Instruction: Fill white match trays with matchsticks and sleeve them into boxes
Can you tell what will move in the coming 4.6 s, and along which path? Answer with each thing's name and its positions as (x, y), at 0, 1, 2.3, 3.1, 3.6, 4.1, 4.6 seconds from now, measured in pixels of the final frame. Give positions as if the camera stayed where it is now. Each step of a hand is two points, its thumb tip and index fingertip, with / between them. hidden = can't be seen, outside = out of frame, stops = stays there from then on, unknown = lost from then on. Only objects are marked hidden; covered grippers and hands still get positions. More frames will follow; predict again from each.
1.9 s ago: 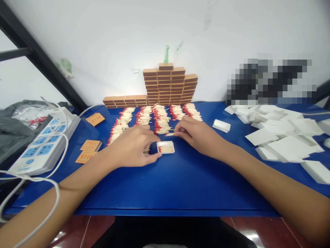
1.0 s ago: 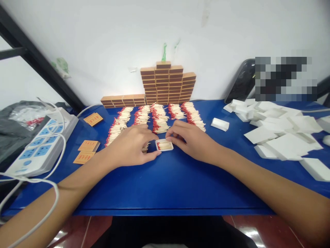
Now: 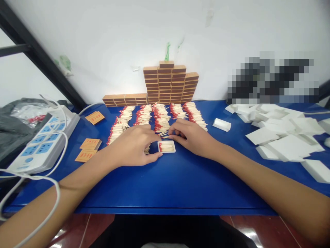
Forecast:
right hand: (171, 136)/(170, 136) (172, 139)/(174, 141) (169, 135)/(163, 133) (169, 135)/(164, 131) (169, 135)/(169, 137) (170, 135)/(170, 136) (170, 136)/(173, 138)

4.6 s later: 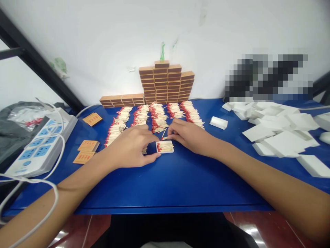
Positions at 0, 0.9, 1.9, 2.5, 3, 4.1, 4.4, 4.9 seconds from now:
small bunch of red-tipped matches: (164, 133) (164, 133) (164, 133) (164, 137) (169, 133) (165, 141) hidden hidden
right hand: (168, 136)/(171, 138) (171, 136)/(174, 138) (169, 133)/(164, 132) (168, 134)/(169, 136) (174, 131)/(177, 133) (171, 141)/(173, 143) (173, 140)/(175, 141) (171, 142)/(171, 144)

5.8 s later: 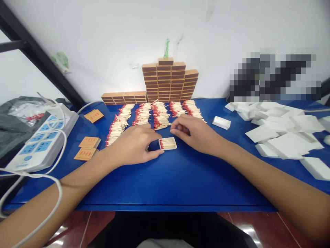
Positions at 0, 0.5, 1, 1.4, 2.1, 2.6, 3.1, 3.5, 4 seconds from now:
small bunch of red-tipped matches: hidden hidden hidden (161, 134) (162, 135) (162, 135) (162, 135) (166, 132) (168, 140)
left hand: (162, 151)/(161, 143) (162, 151)/(160, 144) (163, 154)/(160, 148) (162, 155)/(159, 151) (163, 155)/(160, 149) (163, 155)/(160, 149) (162, 154)/(160, 148) (161, 153)/(161, 146) (161, 150)/(162, 143)
right hand: (172, 131)/(173, 132) (172, 125)/(172, 128) (168, 129)/(168, 131) (165, 134)/(167, 137) (166, 133)/(168, 136) (165, 134)/(168, 136) (167, 134)/(169, 136) (172, 129)/(174, 133) (173, 137)/(176, 140)

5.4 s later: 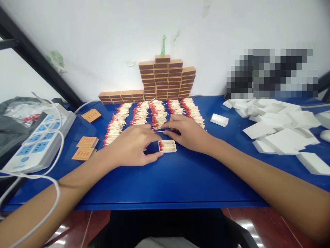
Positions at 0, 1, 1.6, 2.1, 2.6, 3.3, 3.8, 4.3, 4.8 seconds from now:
small bunch of red-tipped matches: (160, 130) (164, 135) (165, 135) (165, 136) (163, 135) (165, 135) (166, 141) hidden hidden
right hand: (165, 131)/(160, 130) (171, 133)/(174, 136) (172, 133)/(174, 136) (169, 130)/(169, 133) (166, 133)/(169, 135) (170, 133)/(172, 136) (170, 138)/(175, 141) (169, 140)/(174, 143) (168, 139)/(172, 142)

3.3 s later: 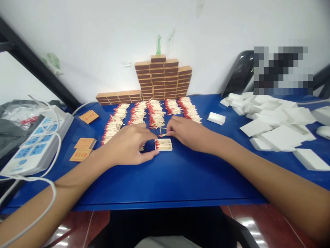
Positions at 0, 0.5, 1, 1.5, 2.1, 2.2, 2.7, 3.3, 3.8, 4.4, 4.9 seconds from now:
right hand: (167, 132)/(170, 135) (168, 137)/(172, 141) (166, 140)/(171, 143) (166, 139)/(169, 141) (167, 138)/(170, 140) (167, 138)/(170, 140) (167, 130)/(171, 130) (170, 129)/(171, 132) (172, 125)/(166, 121) (168, 130)/(167, 132) (163, 124)/(162, 126)

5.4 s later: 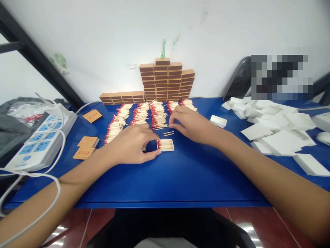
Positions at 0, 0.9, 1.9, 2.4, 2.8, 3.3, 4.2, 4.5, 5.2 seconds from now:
right hand: (171, 125)/(171, 128) (171, 130)/(175, 133) (168, 135)/(169, 137) (164, 130)/(164, 132) (167, 130)/(169, 133) (166, 133)/(167, 136) (168, 132)/(170, 134) stops

